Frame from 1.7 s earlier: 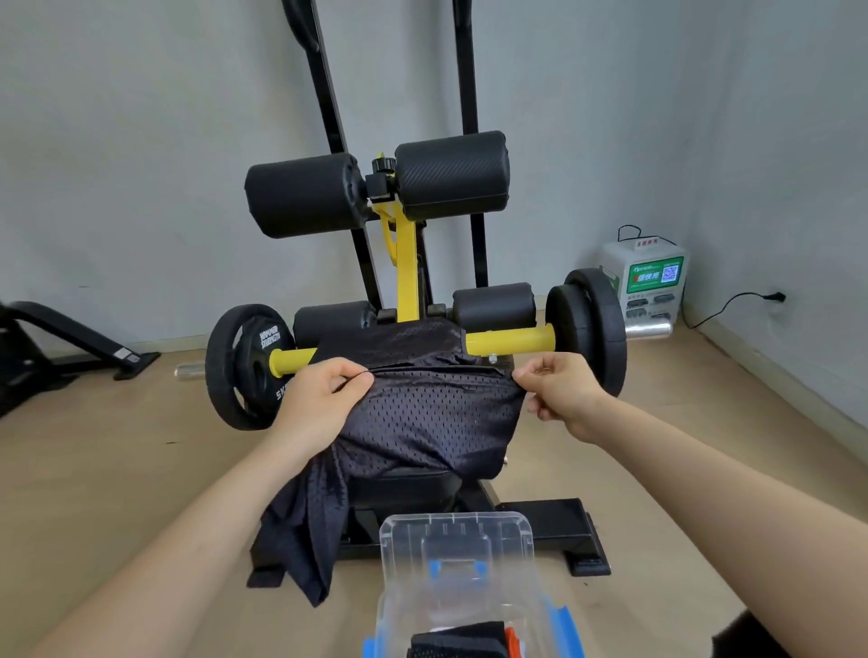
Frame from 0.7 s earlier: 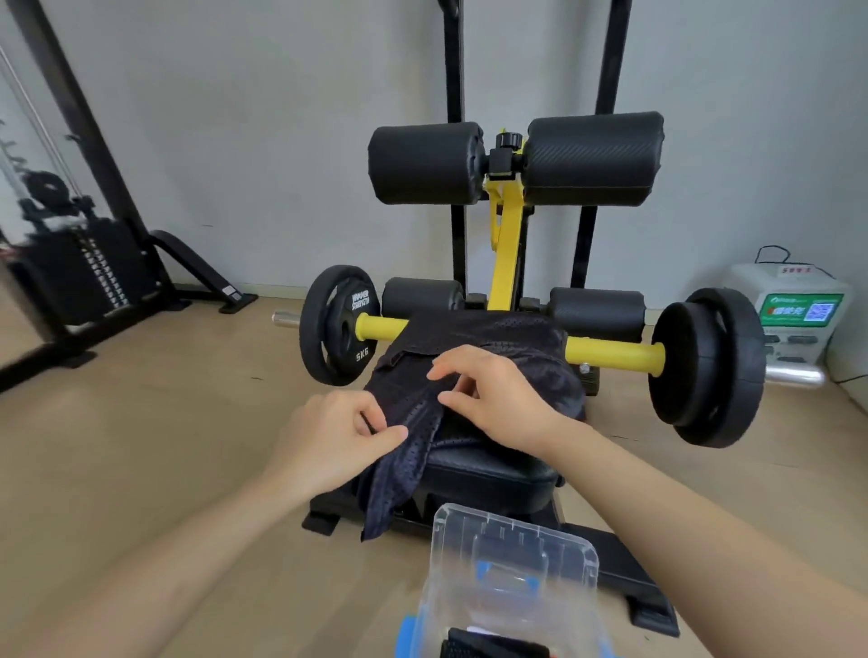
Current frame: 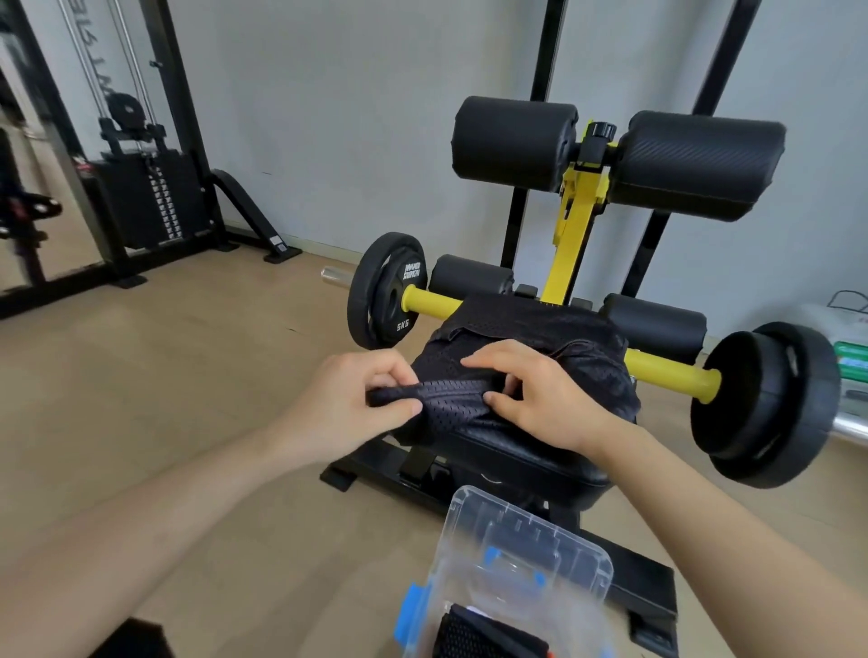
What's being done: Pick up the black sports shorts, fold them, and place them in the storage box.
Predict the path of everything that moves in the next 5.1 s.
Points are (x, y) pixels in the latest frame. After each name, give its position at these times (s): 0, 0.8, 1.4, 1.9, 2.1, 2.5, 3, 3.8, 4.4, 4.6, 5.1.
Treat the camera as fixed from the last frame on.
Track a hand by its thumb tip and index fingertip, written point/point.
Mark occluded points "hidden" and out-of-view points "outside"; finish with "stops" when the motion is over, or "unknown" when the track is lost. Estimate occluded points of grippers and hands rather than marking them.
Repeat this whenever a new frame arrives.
black mesh sports shorts: (509, 355) (470, 350) (524, 361) (533, 363) (533, 356) (525, 412) (528, 389) (552, 371) (559, 373) (559, 395) (535, 395)
left hand: (412, 405)/(412, 403) (368, 274)/(368, 266) (424, 388)/(431, 373) (426, 382)/(433, 382) (418, 372)/(423, 372) (390, 430)/(396, 439) (432, 317)/(435, 317) (526, 387)/(533, 367) (510, 382)/(513, 379) (532, 419)/(534, 414) (528, 449)/(541, 419)
right hand: (483, 395)/(462, 366) (498, 313)/(493, 298) (593, 439)/(596, 427) (588, 436)/(591, 437) (613, 413)/(612, 419) (630, 460)/(635, 473) (638, 365)/(636, 373) (641, 389)/(638, 376) (694, 449)/(682, 436) (741, 485)/(738, 478) (592, 453)/(587, 421)

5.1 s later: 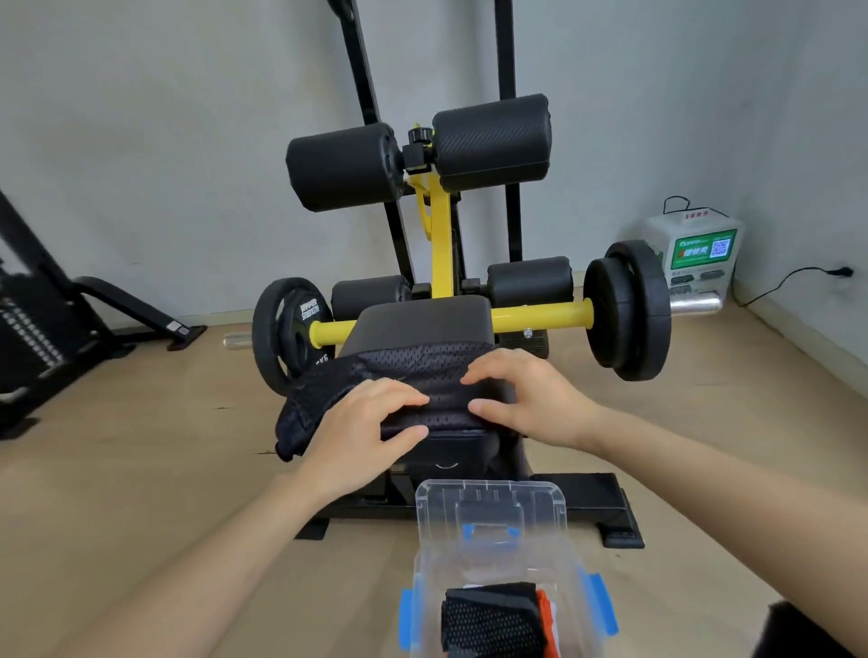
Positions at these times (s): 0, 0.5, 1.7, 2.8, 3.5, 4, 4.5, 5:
black mesh sports shorts: (414, 380) (385, 393) (374, 396) (346, 394) (427, 380) (406, 380) (418, 379) (449, 369)
left hand: (423, 427)/(427, 398) (292, 448)/(298, 434) (284, 422)/(274, 397) (192, 363)/(183, 344) (425, 344)/(433, 322) (381, 343)/(379, 320) (396, 388)/(401, 354) (443, 413)/(449, 366)
right hand: (472, 408)/(464, 384) (389, 418)/(381, 386) (387, 427)/(378, 388) (358, 400)/(354, 370) (473, 392)/(466, 369) (425, 319)/(417, 313) (426, 359)/(410, 332) (489, 337)/(472, 314)

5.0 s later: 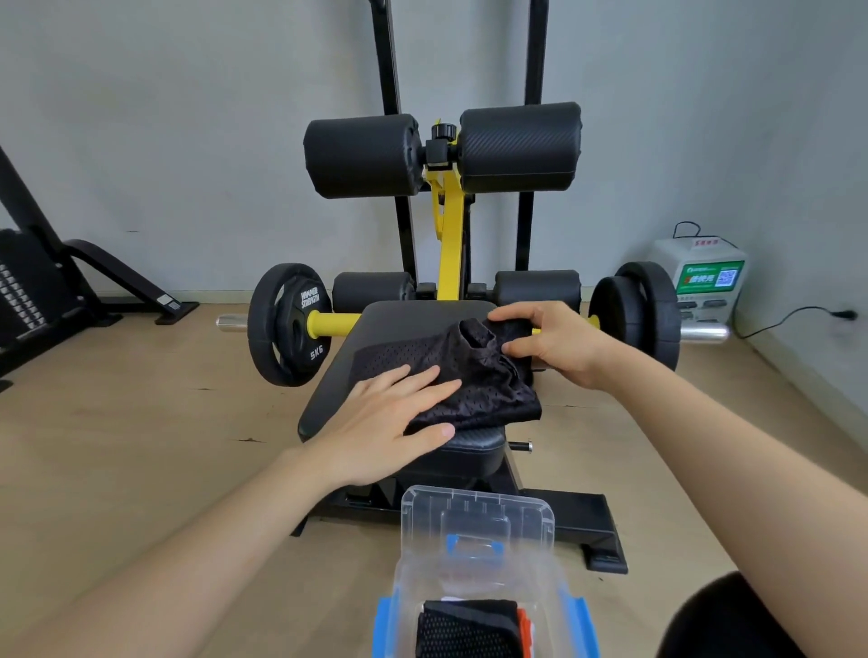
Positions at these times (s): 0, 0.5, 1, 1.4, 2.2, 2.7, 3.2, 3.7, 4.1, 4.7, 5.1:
black mesh sports shorts: (458, 377) (438, 383) (438, 388) (442, 389) (464, 376) (415, 398) (400, 412) (395, 417) (382, 425) (409, 462) (457, 592)
left hand: (450, 424)/(459, 375) (444, 440)/(449, 382) (362, 367)/(359, 365) (382, 407)/(377, 369) (479, 412)/(453, 360) (375, 412)/(370, 389) (380, 389)/(398, 351) (356, 428)/(380, 414) (416, 355)/(417, 322) (379, 446)/(370, 434) (419, 568)/(412, 560)
right hand: (503, 348)/(486, 322) (462, 390)/(447, 364) (522, 359)/(521, 370) (506, 394)/(500, 346) (510, 374)/(496, 333) (460, 359)/(431, 312) (437, 392)/(422, 371) (420, 390)/(439, 397) (415, 420)/(413, 398) (451, 436)/(448, 421) (503, 550)/(492, 530)

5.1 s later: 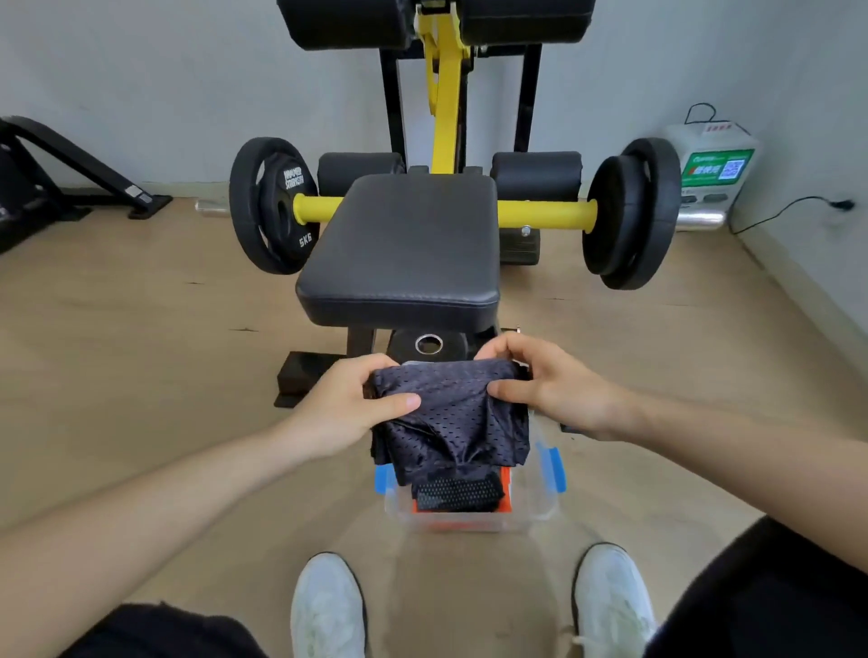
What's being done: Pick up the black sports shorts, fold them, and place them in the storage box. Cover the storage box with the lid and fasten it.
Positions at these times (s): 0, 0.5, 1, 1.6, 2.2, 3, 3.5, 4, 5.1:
black mesh sports shorts: (452, 418) (469, 456) (466, 462) (460, 470) (455, 466) (467, 470) stops
clear plastic lid with blue handle: (526, 418) (526, 418) (526, 418) (452, 385) (451, 390) (472, 477) (476, 466) (473, 452) (473, 450)
left hand: (417, 400)/(410, 394) (442, 444)/(435, 430) (468, 481)/(471, 461) (488, 514)/(482, 499) (475, 495)/(474, 471) (448, 520)/(445, 489) (449, 529)/(446, 491) (405, 480)/(399, 458) (462, 509)/(441, 463)
right hand: (493, 387)/(484, 372) (499, 437)/(493, 422) (506, 483)/(482, 462) (511, 386)/(519, 372) (516, 391)/(520, 393) (543, 519)/(540, 498) (485, 504)/(483, 470) (457, 497)/(461, 453) (483, 471)/(491, 435)

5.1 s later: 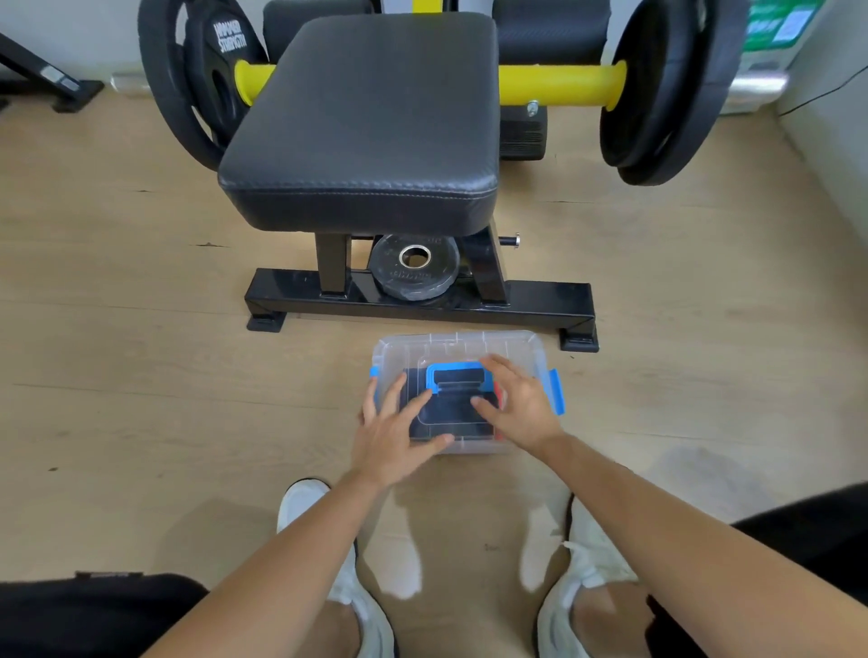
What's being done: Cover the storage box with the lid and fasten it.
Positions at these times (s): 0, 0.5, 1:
clear plastic lid with blue handle: (460, 387) (465, 370) (466, 371)
left hand: (451, 437)/(429, 388) (465, 426)/(437, 373) (463, 425)/(436, 373)
right hand: (475, 397)/(484, 357) (549, 380)/(573, 375) (549, 385)/(557, 368)

